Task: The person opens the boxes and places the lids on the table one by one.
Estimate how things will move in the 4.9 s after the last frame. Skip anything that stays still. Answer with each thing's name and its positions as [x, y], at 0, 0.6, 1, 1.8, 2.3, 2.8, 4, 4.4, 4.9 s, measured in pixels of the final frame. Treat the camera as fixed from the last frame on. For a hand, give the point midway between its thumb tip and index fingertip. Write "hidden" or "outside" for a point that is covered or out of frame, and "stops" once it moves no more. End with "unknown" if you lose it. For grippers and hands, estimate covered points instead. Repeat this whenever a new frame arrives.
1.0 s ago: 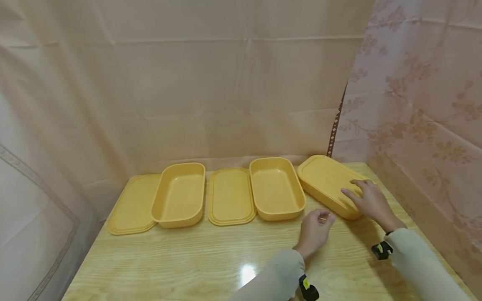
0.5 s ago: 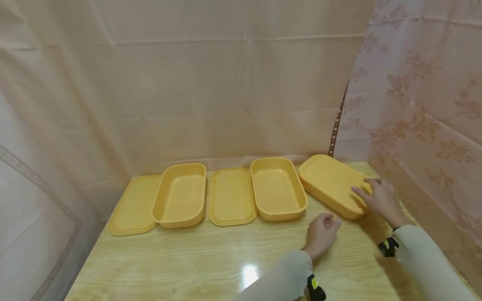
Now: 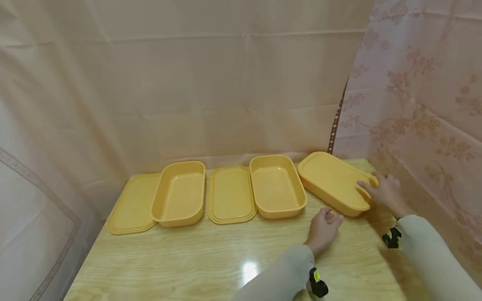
left hand: [338, 212] [340, 209] [339, 207] [337, 205] [337, 204] [335, 202] [332, 202] [330, 204] [326, 207]
right hand: [366, 177] [372, 177] [372, 181] [374, 185] [376, 186] [375, 185] [370, 192] [369, 195] [368, 199]

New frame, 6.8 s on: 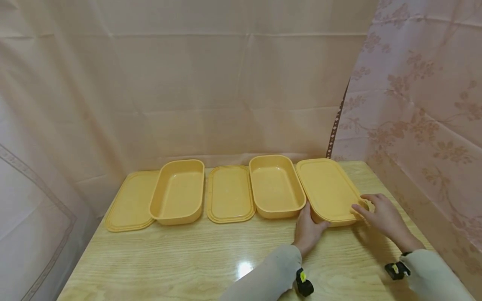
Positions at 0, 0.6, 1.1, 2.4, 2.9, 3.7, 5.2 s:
yellow plastic lid: [331, 189] [330, 189] [331, 189] [331, 189] [330, 188] [332, 185] [344, 169]
right hand: [357, 201] [337, 210] [334, 219] [336, 220] [336, 219] [340, 216] [367, 199]

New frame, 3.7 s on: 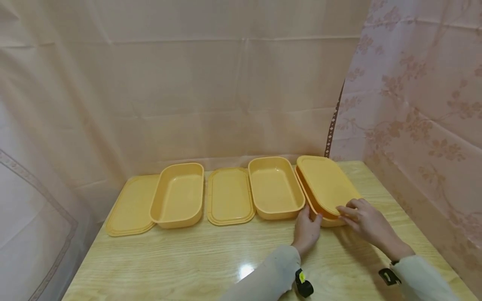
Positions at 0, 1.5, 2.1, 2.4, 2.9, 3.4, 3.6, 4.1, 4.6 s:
yellow plastic lid: [330, 185] [341, 169] [358, 169] [365, 170] [371, 171] [373, 174] [372, 174] [372, 176] [372, 178]
right hand: [338, 215] [364, 198] [385, 190] [395, 189] [403, 190] [401, 193] [401, 195] [401, 195] [399, 199]

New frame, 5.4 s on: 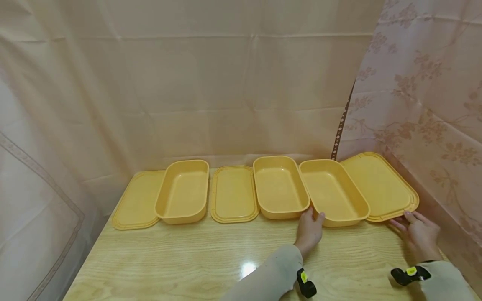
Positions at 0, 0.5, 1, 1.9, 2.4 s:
right hand: [403, 209] [402, 216] [401, 221] [400, 228] unknown

